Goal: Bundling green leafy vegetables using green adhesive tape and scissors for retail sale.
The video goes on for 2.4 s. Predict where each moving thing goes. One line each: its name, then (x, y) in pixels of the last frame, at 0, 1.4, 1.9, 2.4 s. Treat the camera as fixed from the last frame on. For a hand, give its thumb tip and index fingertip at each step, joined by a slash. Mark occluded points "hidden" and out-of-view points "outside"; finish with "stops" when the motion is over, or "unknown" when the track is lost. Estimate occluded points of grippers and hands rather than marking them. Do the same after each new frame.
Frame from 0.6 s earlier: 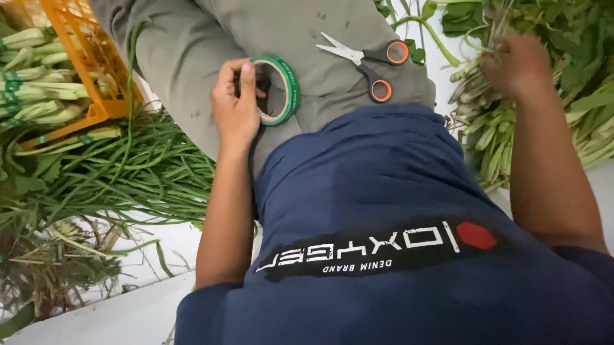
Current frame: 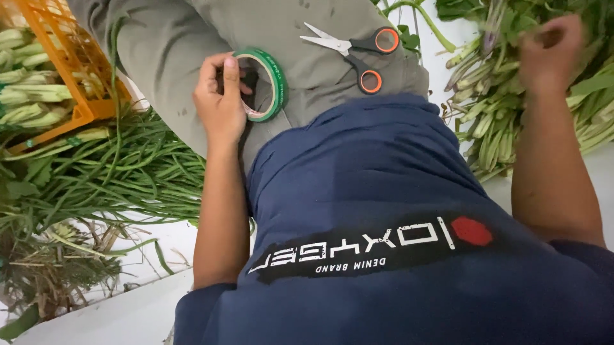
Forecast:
green adhesive tape roll: (256, 84) (247, 87) (297, 103) (301, 101)
bunch of leafy greens with pale stems: hidden hidden (388, 93) (337, 95)
left hand: (231, 62)/(236, 59) (223, 68)/(223, 55) (257, 79)/(256, 52) (342, 141)/(275, 63)

